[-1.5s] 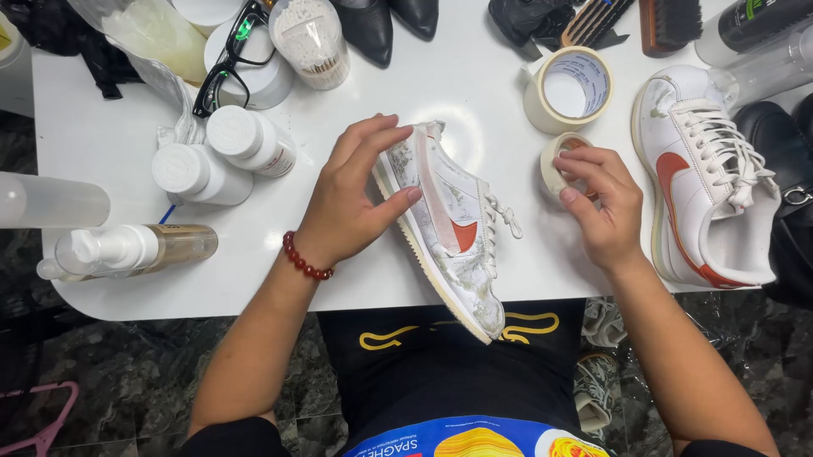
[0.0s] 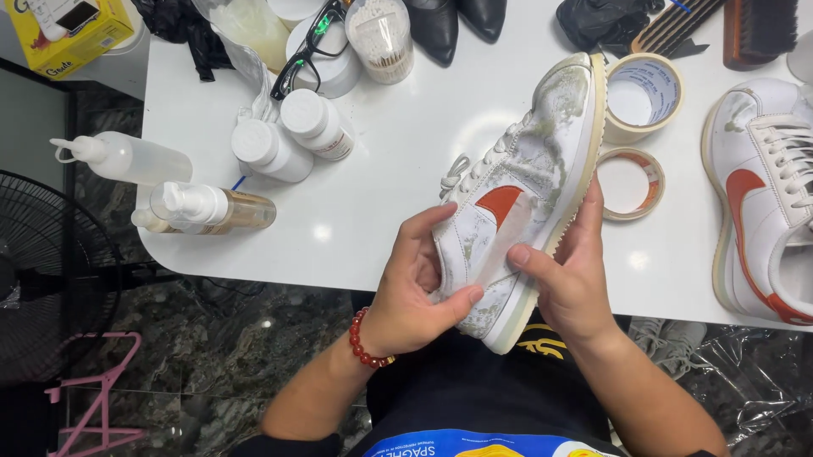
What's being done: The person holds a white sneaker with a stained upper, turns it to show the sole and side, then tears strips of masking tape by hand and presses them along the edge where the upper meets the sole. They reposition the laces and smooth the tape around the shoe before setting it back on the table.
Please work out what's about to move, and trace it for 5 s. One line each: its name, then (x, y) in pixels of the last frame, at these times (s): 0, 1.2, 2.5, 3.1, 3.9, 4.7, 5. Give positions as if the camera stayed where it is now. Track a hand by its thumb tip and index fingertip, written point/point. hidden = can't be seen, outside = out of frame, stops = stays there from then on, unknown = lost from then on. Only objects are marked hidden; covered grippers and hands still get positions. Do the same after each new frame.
stained white sneaker with orange swoosh: (523, 203) (513, 206) (505, 202) (508, 194) (513, 209) (492, 225) (490, 223)
left hand: (478, 294)/(454, 205) (493, 319)/(464, 195) (475, 312)/(445, 202) (483, 281)/(440, 197) (504, 248)/(409, 137) (486, 238)/(457, 165) (481, 240)/(451, 167)
right hand: (513, 251)/(564, 156) (519, 244)/(562, 150) (518, 226)/(534, 153) (512, 237)/(555, 141) (506, 277)/(576, 168) (496, 286)/(538, 178) (490, 284)/(539, 179)

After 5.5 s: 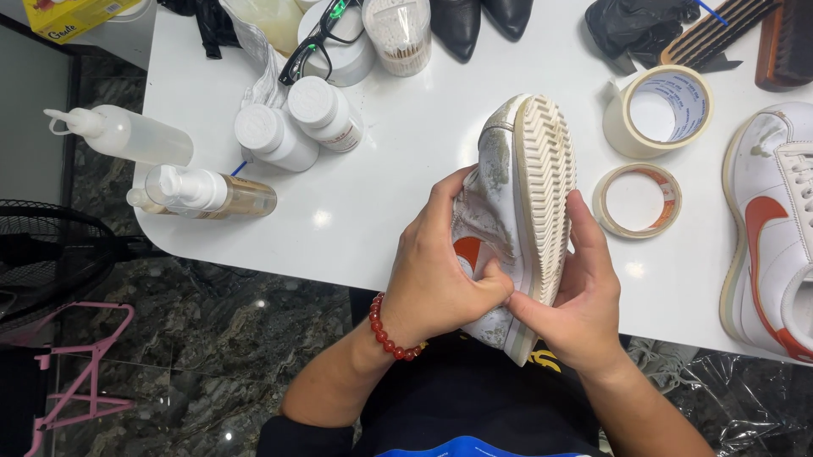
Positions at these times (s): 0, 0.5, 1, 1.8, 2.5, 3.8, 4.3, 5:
stained white sneaker with orange swoosh: (514, 226) (512, 219) (511, 214) (513, 212) (505, 213) (522, 203) (524, 205) (528, 208)
left hand: (494, 264)/(471, 168) (481, 246)/(474, 169) (485, 251)/(470, 162) (491, 277)/(450, 150) (476, 248)/(438, 140) (484, 273)/(459, 159) (471, 286)/(464, 182) (475, 289)/(481, 189)
right hand: (509, 291)/(570, 190) (495, 292)/(568, 190) (497, 291)/(564, 186) (503, 289)/(557, 179) (499, 278)/(556, 173) (498, 278)/(571, 177) (501, 277)/(575, 175) (508, 276)/(582, 177)

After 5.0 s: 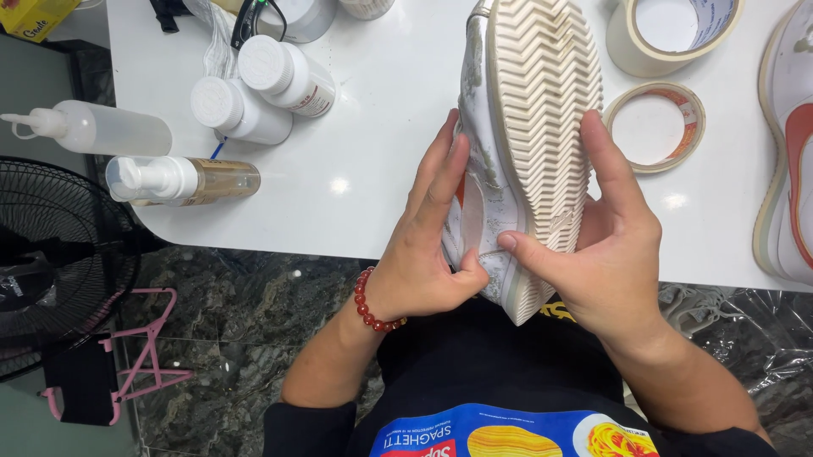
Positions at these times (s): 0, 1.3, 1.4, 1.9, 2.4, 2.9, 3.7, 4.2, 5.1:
stained white sneaker with orange swoosh: (523, 159) (529, 161) (532, 155) (530, 150) (527, 165) (528, 165) (516, 173) (512, 172) (523, 168)
left hand: (476, 255)/(459, 145) (488, 278)/(460, 185) (486, 279)/(448, 184) (496, 256)/(483, 176) (498, 299)/(482, 185) (482, 298)/(465, 182) (476, 296)/(487, 181) (473, 295)/(481, 171) (485, 274)/(456, 154)
right hand: (508, 238)/(586, 113) (533, 228)/(601, 102) (538, 218)/(608, 89) (546, 190)/(594, 91) (549, 199)/(561, 101) (548, 202)/(556, 100) (532, 210)/(547, 102) (532, 209)/(539, 110) (538, 226)/(575, 106)

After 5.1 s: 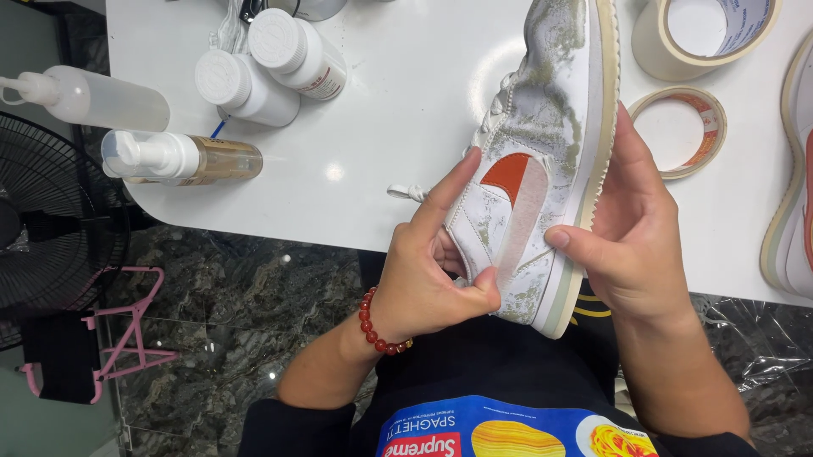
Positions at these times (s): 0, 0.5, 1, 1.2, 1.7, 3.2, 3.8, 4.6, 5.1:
stained white sneaker with orange swoosh: (540, 171) (550, 169) (556, 161) (566, 162) (580, 157) (554, 164) (553, 158) (538, 159) (541, 151)
left hand: (491, 278)/(469, 151) (496, 276)/(468, 147) (493, 265)/(457, 138) (497, 260)/(445, 140) (505, 252)/(454, 137) (502, 237)/(473, 146) (496, 249)/(448, 129) (493, 230)/(431, 112) (480, 263)/(456, 128)
right hand: (552, 234)/(599, 109) (553, 240)/(617, 97) (550, 252)/(619, 125) (551, 258)/(626, 132) (553, 263)/(628, 148) (536, 254)/(594, 146) (539, 246)/(597, 138) (532, 228)/(583, 114) (540, 212)/(596, 95)

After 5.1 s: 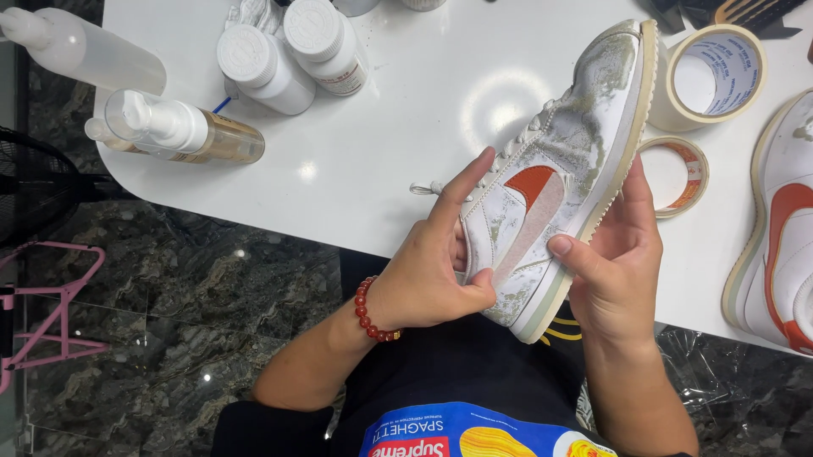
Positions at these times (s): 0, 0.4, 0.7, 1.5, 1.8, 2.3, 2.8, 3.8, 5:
stained white sneaker with orange swoosh: (559, 184) (567, 184) (565, 190) (575, 172) (587, 168) (590, 173) (576, 178) (566, 184) (569, 185)
left hand: (486, 281)/(483, 149) (481, 291)/(495, 162) (479, 306)/(507, 181) (512, 272)/(494, 150) (512, 252)/(480, 129) (512, 259)/(471, 125) (506, 281)/(480, 154) (493, 311)/(528, 196) (497, 303)/(535, 200)
right hand: (552, 241)/(611, 141) (565, 234)/(618, 136) (574, 230)/(599, 135) (573, 228)/(642, 127) (557, 234)/(671, 145) (557, 242)/(674, 153) (573, 233)/(656, 142) (582, 217)/(604, 131) (579, 217)/(609, 125)

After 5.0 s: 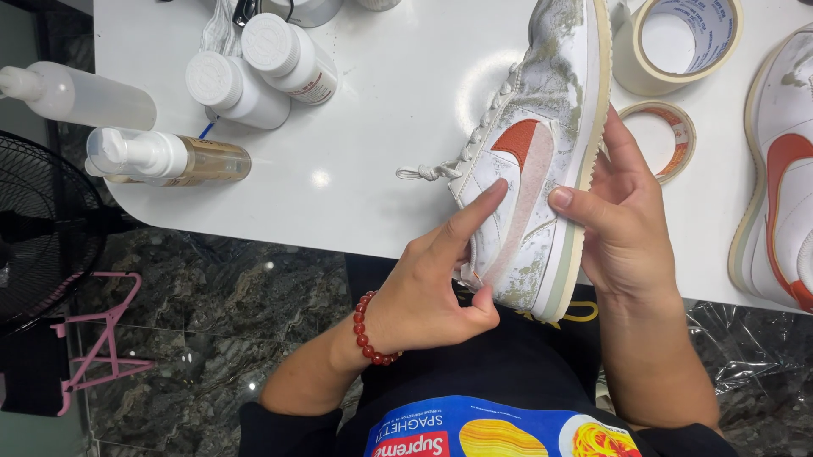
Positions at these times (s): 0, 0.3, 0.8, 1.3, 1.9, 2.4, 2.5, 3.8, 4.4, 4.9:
stained white sneaker with orange swoosh: (539, 163) (535, 165) (541, 163) (545, 158) (587, 124) (483, 156) (465, 156) (446, 162) (459, 134) (459, 136)
wide masking tape roll: (677, 42) (677, 42) (677, 42) (677, 42) (677, 42) (677, 42) (677, 42) (698, 41) (531, 229) (524, 252)
left hand: (485, 290)/(501, 182) (483, 310)/(500, 191) (489, 299)/(490, 180) (481, 287)/(477, 176) (491, 260)/(477, 240) (457, 228)/(460, 216) (442, 218)/(440, 209) (410, 226)/(406, 207) (431, 222)/(409, 209) (445, 230)/(420, 202)
right hand: (554, 193)/(577, 96) (560, 192)/(556, 113) (566, 191)/(553, 116) (575, 194)/(557, 106) (593, 176)/(614, 81) (520, 197)/(528, 112) (541, 197)/(557, 134) (627, 80)/(664, 96) (535, 203)/(514, 210) (528, 223)/(502, 231)

